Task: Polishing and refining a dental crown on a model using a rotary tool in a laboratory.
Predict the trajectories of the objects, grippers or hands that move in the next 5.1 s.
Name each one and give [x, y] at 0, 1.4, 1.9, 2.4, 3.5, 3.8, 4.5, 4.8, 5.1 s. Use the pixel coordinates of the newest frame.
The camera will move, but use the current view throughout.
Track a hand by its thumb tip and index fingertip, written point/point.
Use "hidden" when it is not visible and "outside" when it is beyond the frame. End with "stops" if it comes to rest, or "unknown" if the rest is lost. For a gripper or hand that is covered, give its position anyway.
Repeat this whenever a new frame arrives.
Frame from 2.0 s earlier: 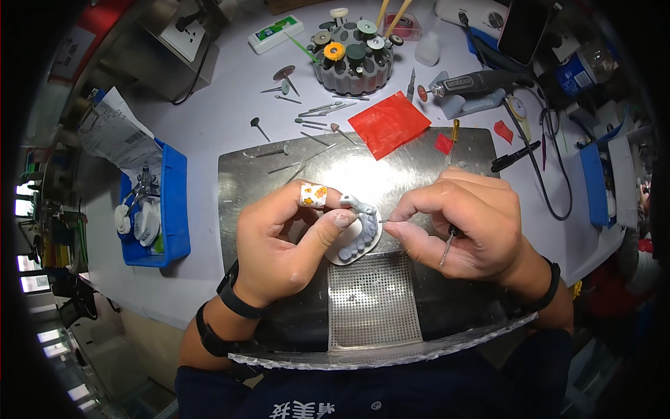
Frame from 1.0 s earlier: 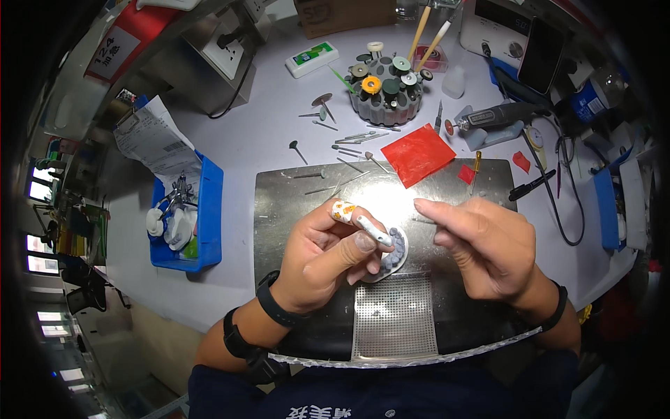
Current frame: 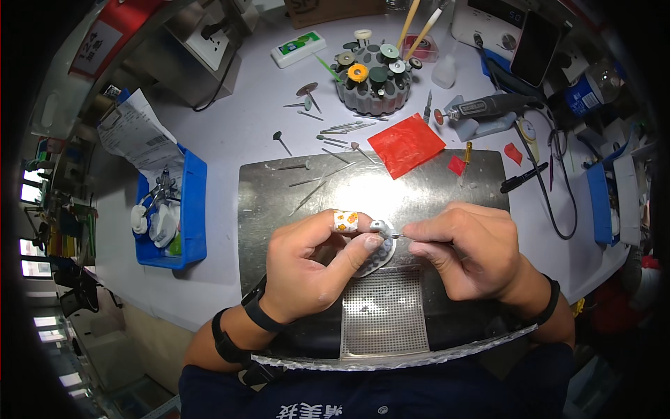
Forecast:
small gray dental bridge: [381, 227] [408, 205] stops
small black screwdriver: [406, 238] [439, 205] [439, 205] [439, 205] [439, 205] [441, 204] [419, 194] [411, 193] hidden
gray dental model on white base: [375, 251] [375, 251] [358, 246] [363, 249] [365, 244] [370, 235] stops
left hand: [370, 240]/[368, 227] [360, 220]/[362, 208] [374, 264]/[366, 187] [380, 267]/[368, 196] [381, 266]/[366, 199] [389, 266]/[376, 209] [386, 266]/[373, 212] [387, 266]/[370, 209] [388, 263]/[367, 208]
right hand: [414, 244]/[415, 233] [422, 202]/[418, 186] [400, 212]/[397, 204] [387, 217]/[395, 210] [398, 213]/[393, 202] [446, 210]/[444, 192] [426, 186]/[426, 177] [402, 200]/[407, 191] [397, 204]/[390, 198]

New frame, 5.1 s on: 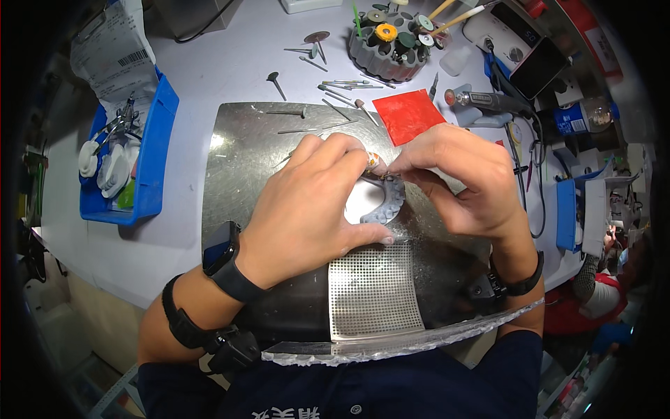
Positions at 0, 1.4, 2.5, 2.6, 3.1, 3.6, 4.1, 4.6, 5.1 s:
small gray dental bridge: [409, 174] [409, 174] [409, 174] [409, 174] [409, 174] [409, 174] [405, 205] [386, 165] [407, 206]
small black screwdriver: hidden hidden [390, 160] [441, 146] hidden hidden hidden [445, 181] [445, 181]
gray rotary handpiece: [492, 102] [492, 102] [492, 102] [492, 102] [492, 102] [492, 102] [492, 102] [481, 100] [447, 252]
cutting disc on mandrel: [450, 97] [450, 97] [450, 97] [450, 97] [450, 97] [450, 97] [450, 97] [438, 96] [399, 290]
left hand: [379, 234]/[365, 170] [380, 233]/[360, 175] [380, 234]/[363, 170] [382, 235]/[366, 170] [380, 244]/[366, 168] [366, 210]/[364, 166] [384, 214]/[407, 188] [368, 175]/[379, 152] [370, 218]/[388, 211]
right hand: [406, 169]/[405, 160] [391, 170]/[372, 130] [403, 154]/[397, 123] [431, 151]/[429, 125] [417, 184]/[417, 168] [427, 188]/[431, 168] [412, 202]/[416, 183] [486, 112]/[483, 89] [426, 214]/[424, 186]

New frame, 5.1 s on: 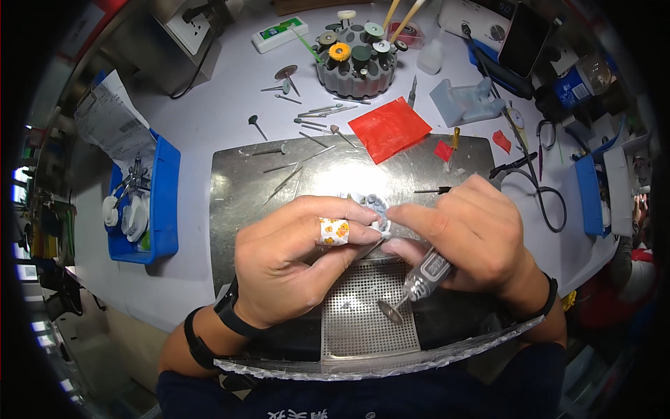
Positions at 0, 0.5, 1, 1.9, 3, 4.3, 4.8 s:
small gray dental bridge: [381, 227] [379, 231] [362, 220] [368, 245] [381, 233] stops
gray rotary handpiece: [433, 269] [435, 292] [439, 189] [437, 230] [432, 258] [436, 223] [436, 223]
cutting disc on mandrel: [389, 311] [397, 342] [392, 191] [394, 246] [396, 289] [394, 231] [392, 232]
left hand: [351, 242]/[362, 235] [363, 247]/[365, 215] [350, 239]/[349, 206] [354, 262]/[347, 237] [354, 247]/[360, 225] stops
right hand: [413, 230]/[400, 203] [416, 242]/[409, 232] [438, 205]/[430, 162] [410, 244]/[437, 212] [405, 245]/[414, 218] [410, 236]/[443, 216] [410, 237]/[443, 218]

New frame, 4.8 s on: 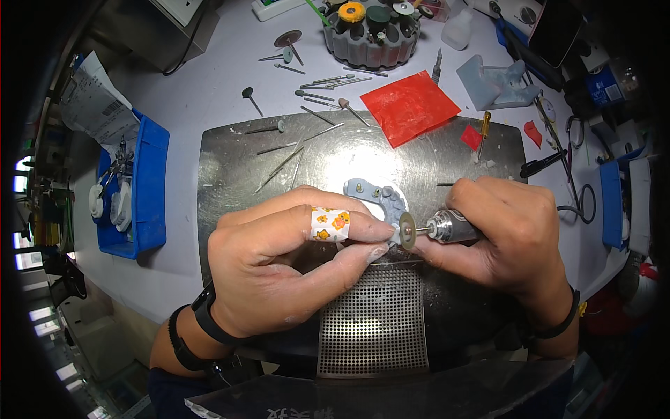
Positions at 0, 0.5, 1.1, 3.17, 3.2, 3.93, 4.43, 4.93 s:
right hand: [429, 238]/[470, 219] [429, 238]/[467, 219] [426, 239]/[467, 220] [420, 246]/[472, 224] stops

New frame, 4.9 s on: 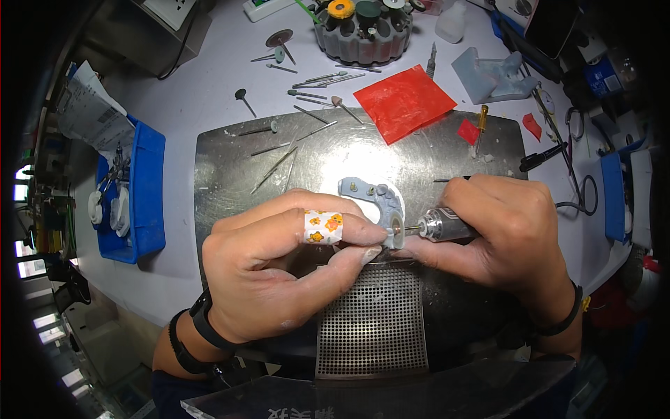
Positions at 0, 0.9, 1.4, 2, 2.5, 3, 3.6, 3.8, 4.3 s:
small gray dental bridge: [388, 239] [388, 235] [389, 236] [388, 237] [385, 229] [381, 243] [367, 233] [356, 206] [360, 192]
gray rotary handpiece: [452, 224] [453, 223] [453, 223] [452, 225] [468, 218] [447, 290] [486, 254] [503, 175] [432, 272]
cutting disc on mandrel: [397, 229] [397, 228] [399, 228] [397, 229] [416, 226] [390, 331] [440, 300] [457, 172] [384, 303]
gray dental model on white base: [373, 207] [373, 207] [373, 207] [373, 207] [373, 207] [373, 207] [373, 207] [373, 207] [366, 224]
left hand: [351, 257]/[362, 233] [351, 253]/[361, 229] [354, 255]/[364, 227] [356, 257]/[364, 228] [345, 242]/[355, 219] [363, 256]/[372, 244] [348, 242]/[361, 226] [341, 225]/[353, 198] [346, 197]/[356, 179]
right hand: [416, 244]/[468, 221] [417, 241]/[471, 222] [418, 244]/[472, 222] [415, 243]/[472, 223] [425, 232]/[457, 200] [433, 252]/[419, 222] [458, 211]/[448, 179] [464, 171]/[463, 124] [432, 246]/[398, 224]

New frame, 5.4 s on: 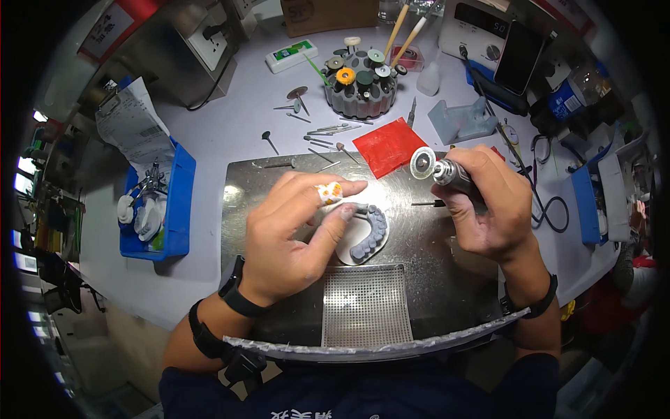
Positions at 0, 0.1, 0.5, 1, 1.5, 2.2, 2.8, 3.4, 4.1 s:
gray rotary handpiece: [461, 178] [456, 180] [469, 196] [373, 135] [373, 144] [500, 135] [451, 176] [431, 202] [422, 218]
cutting disc on mandrel: [423, 163] [421, 164] [446, 175] [314, 79] [166, 42] [317, 179] [317, 179] hidden hidden
thin metal bur: hidden hidden hidden hidden hidden hidden [291, 217] [345, 201] hidden
left hand: [342, 211]/[356, 185] [370, 229]/[384, 204] [459, 222]/[457, 160] [360, 40]/[411, 52] [194, 64]/[235, 34] [273, 200]/[270, 187] [280, 220]/[287, 201] [323, 211]/[349, 192] [342, 226]/[378, 208]
right hand: [436, 195]/[441, 164] [440, 188]/[445, 159] [457, 195]/[481, 110] [392, 184]/[387, 148] [396, 183]/[391, 156] [480, 163]/[482, 161] [448, 203]/[462, 182] [430, 227]/[444, 187] [431, 237]/[436, 196]

